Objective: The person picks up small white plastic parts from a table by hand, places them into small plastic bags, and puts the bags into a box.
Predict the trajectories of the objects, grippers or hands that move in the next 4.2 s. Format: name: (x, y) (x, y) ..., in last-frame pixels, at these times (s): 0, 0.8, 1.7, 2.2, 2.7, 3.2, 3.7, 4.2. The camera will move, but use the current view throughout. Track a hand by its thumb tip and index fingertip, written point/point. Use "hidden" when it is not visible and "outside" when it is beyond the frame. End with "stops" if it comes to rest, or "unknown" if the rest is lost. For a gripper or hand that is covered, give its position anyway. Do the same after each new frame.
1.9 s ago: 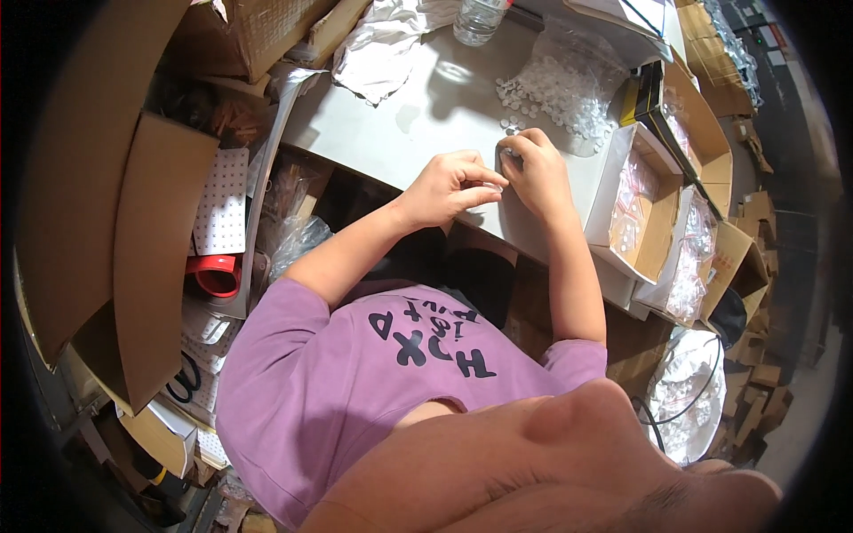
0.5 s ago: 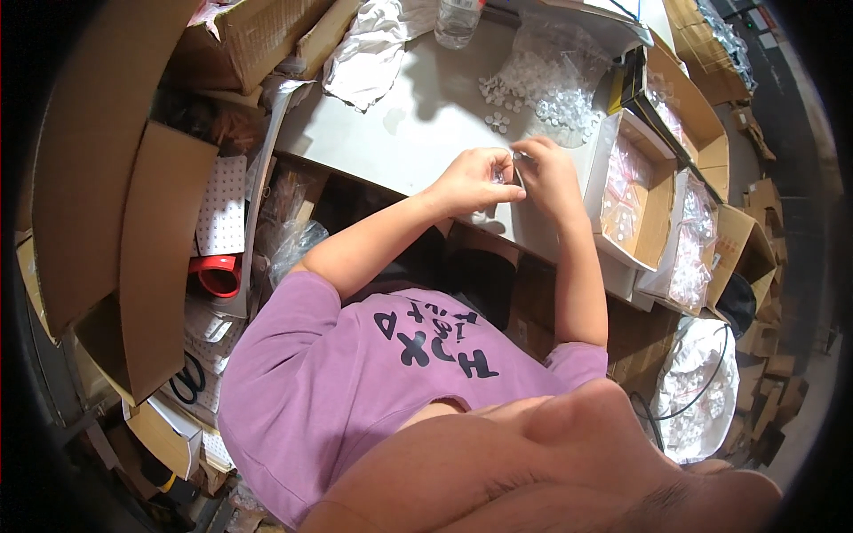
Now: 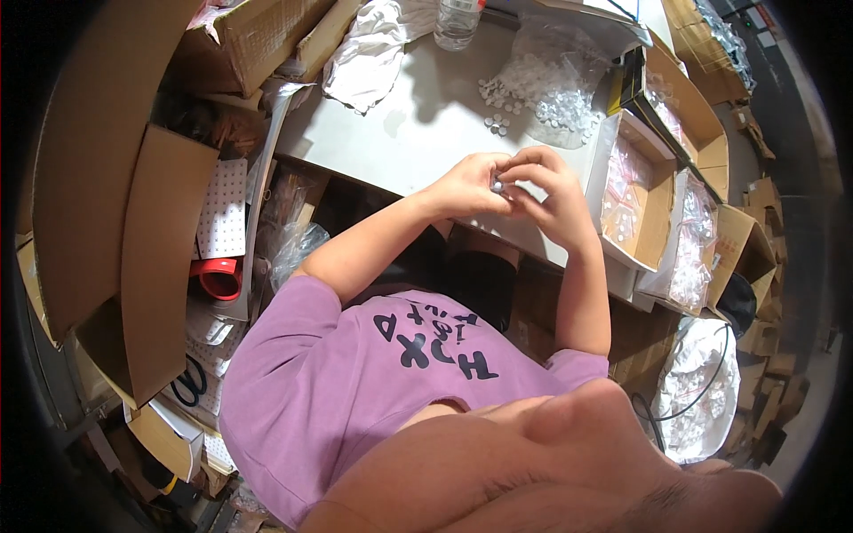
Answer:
small clear zip bag: (500, 187) (528, 220) (677, 270) hidden hidden hidden hidden hidden
small clear zip bag: hidden hidden hidden hidden (629, 211) (543, 197) (496, 157) (458, 161)
bunch of small white plastic parts: (497, 124) (497, 124) (497, 124) (497, 124) (497, 124) (497, 124) (497, 124) (510, 140)
left hand: (517, 210)/(527, 185) (524, 216)/(524, 209) (523, 210)/(523, 200) (517, 210)/(519, 198) (510, 205)/(512, 193) (519, 200)/(526, 192) (482, 162)/(480, 158) (462, 148)/(469, 140)
right hand: (511, 192)/(508, 178) (536, 219)/(543, 216) (676, 258)/(683, 256) (669, 228)/(675, 219) (633, 222)/(639, 206) (534, 203)/(542, 182) (503, 150)/(509, 131) (515, 150)/(511, 133)

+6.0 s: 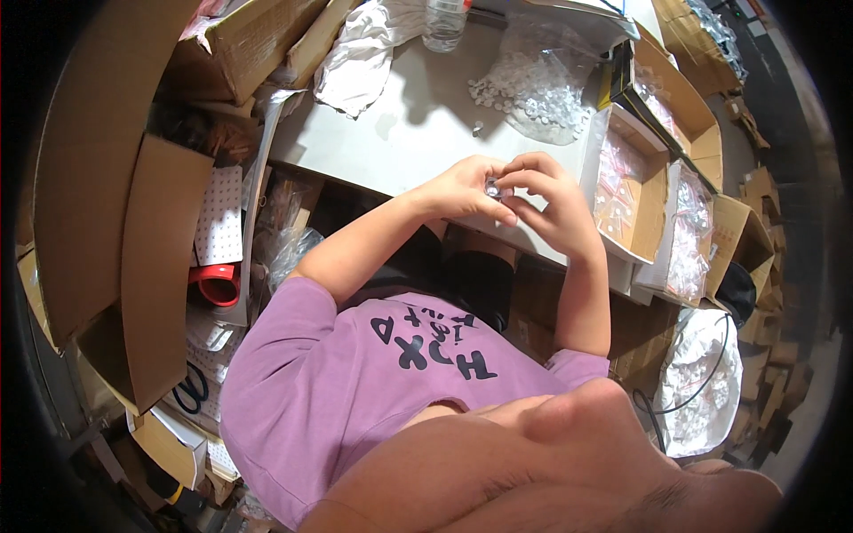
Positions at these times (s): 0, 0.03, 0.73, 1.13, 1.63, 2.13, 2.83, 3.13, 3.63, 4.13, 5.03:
small clear zip bag: (496, 191) (495, 192) (511, 199) (512, 204) (523, 208) (523, 225) hidden hidden hidden hidden hidden
small clear zip bag: hidden hidden hidden hidden hidden hidden hidden hidden (507, 188) (459, 175) (457, 185)
bunch of small white plastic parts: (493, 189) (492, 192) (505, 200) (511, 205) (522, 210) (522, 227) hidden hidden hidden hidden hidden
bunch of small white plastic parts: hidden hidden hidden hidden hidden hidden hidden hidden hidden (510, 110) (483, 145)
left hand: (512, 217)/(517, 198) (511, 219)/(516, 200) (506, 193)/(505, 187) (510, 197)/(510, 191) (516, 206)/(514, 202) (521, 214)/(519, 213) (513, 212)/(516, 195) (512, 209)/(516, 189) (501, 191)/(503, 177) (464, 172)/(465, 173) (465, 175)/(461, 176)
right hand: (511, 199)/(506, 182) (510, 202)/(505, 187) (516, 198)/(523, 192) (524, 205)/(528, 200) (537, 207)/(538, 204) (536, 230)/(541, 227) (635, 224)/(646, 213) (619, 224)/(625, 206) (515, 189)/(513, 168) (507, 122)/(506, 101) (489, 148)/(484, 144)

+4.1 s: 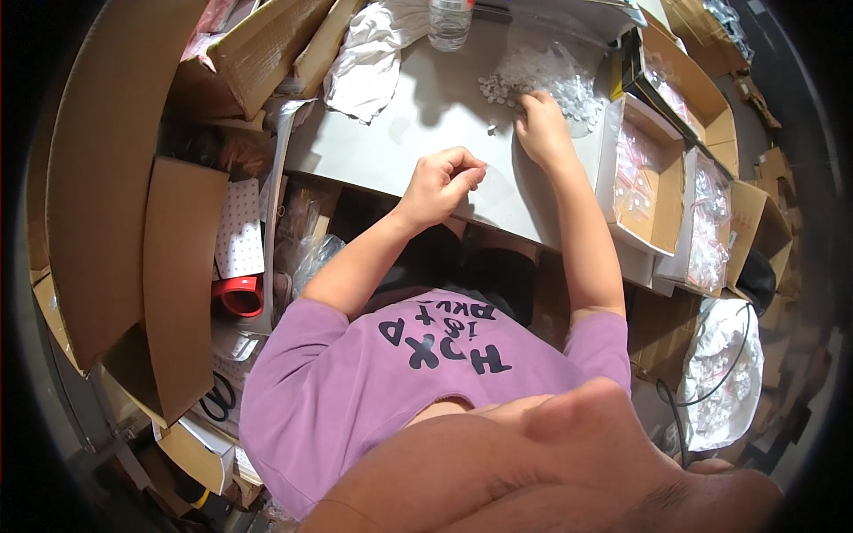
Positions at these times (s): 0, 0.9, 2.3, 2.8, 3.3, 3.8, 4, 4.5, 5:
small clear zip bag: (476, 176) (474, 187) (518, 177) (528, 182) (537, 190) (541, 196) (537, 196) (547, 209) (664, 222)
bunch of small white plastic parts: (522, 107) (498, 144) (518, 175) (528, 181) (534, 190) (540, 199) (536, 198) (547, 212) (662, 221)
left hand: (481, 173)/(482, 173) (482, 176)/(478, 177) (533, 191)/(527, 183) (538, 202)/(537, 190) (533, 187)/(531, 181) (537, 191)/(533, 188) (536, 186)/(532, 186) (543, 201)/(539, 198) (542, 193)/(544, 184)
right hand: (520, 118)/(517, 97) (504, 146)/(498, 143) (537, 192)/(531, 171) (535, 201)/(543, 191) (542, 196)/(547, 188) (546, 193)/(550, 187) (547, 195)/(550, 188) (558, 207)/(560, 200) (677, 230)/(675, 226)

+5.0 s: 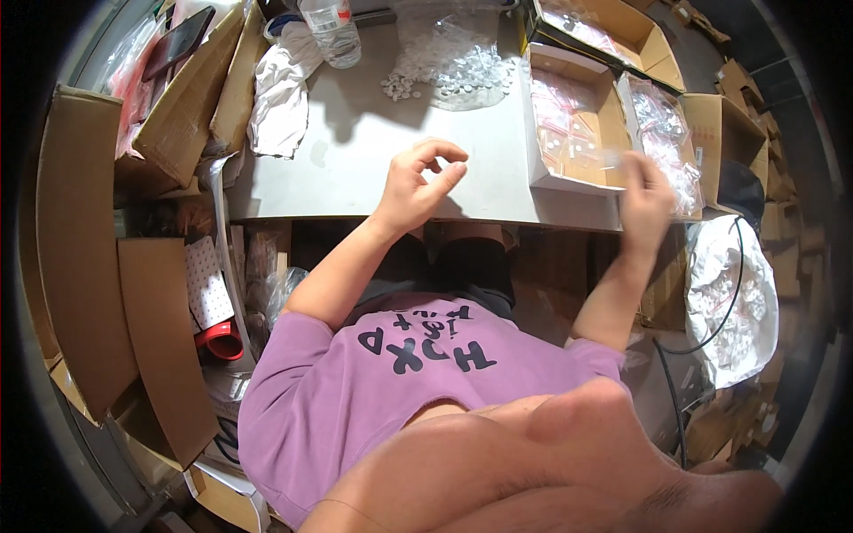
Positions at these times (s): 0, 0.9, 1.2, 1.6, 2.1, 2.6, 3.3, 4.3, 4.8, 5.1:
small clear zip bag: hidden (574, 126) (478, 145) (413, 147) (424, 166) (434, 171) (439, 180) (459, 171) (466, 173) (474, 171)
bunch of small white plastic parts: hidden hidden hidden hidden hidden (458, 152) (478, 162) (461, 171) (466, 173) (474, 171)
left hand: (466, 169)/(467, 160) (453, 172)/(455, 155) (466, 172)/(468, 147) (419, 148)/(425, 137) (423, 157)/(426, 157) (433, 175)/(436, 165) (447, 190)/(442, 171) (464, 183)/(461, 167) (467, 186)/(467, 168) (465, 191)/(464, 182)
right hand: (628, 164)/(626, 161) (572, 141)/(578, 139) (499, 160)/(503, 157) (462, 101)/(465, 69) (454, 144)/(455, 105) (460, 170)/(465, 139) (471, 163)/(469, 149) (477, 176)/(461, 157) (480, 184)/(477, 172) (485, 177)/(490, 171)

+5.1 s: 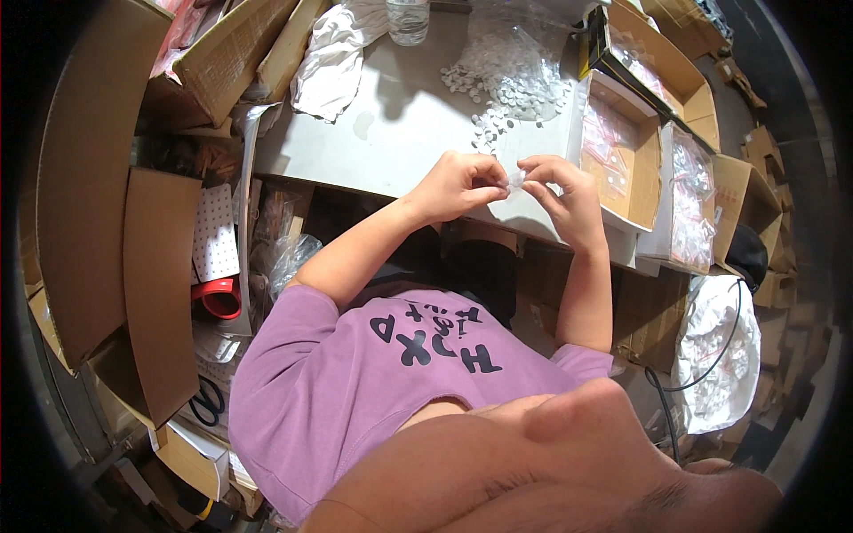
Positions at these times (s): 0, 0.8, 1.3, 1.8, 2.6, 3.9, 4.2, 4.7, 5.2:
small clear zip bag: (514, 180) (521, 197) (668, 190) hidden hidden hidden hidden hidden hidden
small clear zip bag: hidden hidden hidden hidden (458, 159) (447, 164) (446, 164) (462, 176) (480, 179)
bunch of small white plastic parts: (514, 180) (520, 200) hidden hidden hidden hidden hidden hidden hidden
bunch of small white plastic parts: hidden hidden hidden hidden (503, 145) (493, 161) (495, 166) (508, 173) (478, 179)
left hand: (500, 196)/(501, 187) (516, 184)/(512, 182) (506, 183)/(505, 169) (503, 183)/(502, 167) (464, 157)/(461, 160) (448, 153)/(446, 157) (451, 166)/(450, 166) (477, 184)/(468, 178) (491, 191)/(490, 180)
right hand: (525, 187)/(530, 183) (536, 192)/(537, 186) (662, 187)/(672, 180) (616, 171)/(621, 165) (523, 155)/(510, 127) (488, 171)/(495, 155) (485, 168)/(491, 158) (499, 170)/(503, 165) (486, 184)/(486, 173)

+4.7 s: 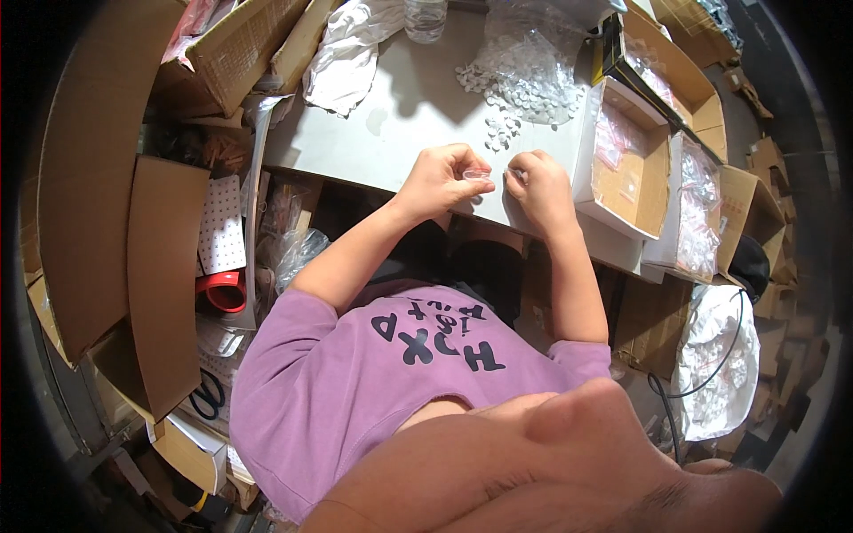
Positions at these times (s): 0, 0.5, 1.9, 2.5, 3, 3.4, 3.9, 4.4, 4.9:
small clear zip bag: (473, 176) (492, 180) (519, 189) (522, 198) (528, 207) (709, 237) hidden hidden hidden
small clear zip bag: (456, 180) (456, 180) (456, 180) (456, 180) (456, 180) (451, 188) (446, 196) (437, 184) (458, 185)
bunch of small white plastic parts: (518, 175) (490, 180) hidden (521, 201) hidden hidden hidden hidden hidden
bunch of small white plastic parts: hidden hidden hidden hidden hidden hidden (504, 139) (510, 155) (516, 162)
left hand: (489, 185)/(480, 179) (502, 193)/(501, 181) (514, 182)/(510, 180) (522, 208)/(521, 197) (524, 205)/(520, 199) (450, 203)/(457, 180) (436, 200)/(446, 195) (444, 188)/(448, 182) (482, 198)/(477, 186)
right hand: (510, 172)/(514, 167) (498, 186)/(499, 174) (524, 187)/(529, 182) (534, 204)/(532, 200) (535, 211)/(538, 207) (700, 223)/(709, 223) (517, 149)/(510, 127) (506, 163)/(507, 142) (516, 164)/(512, 153)

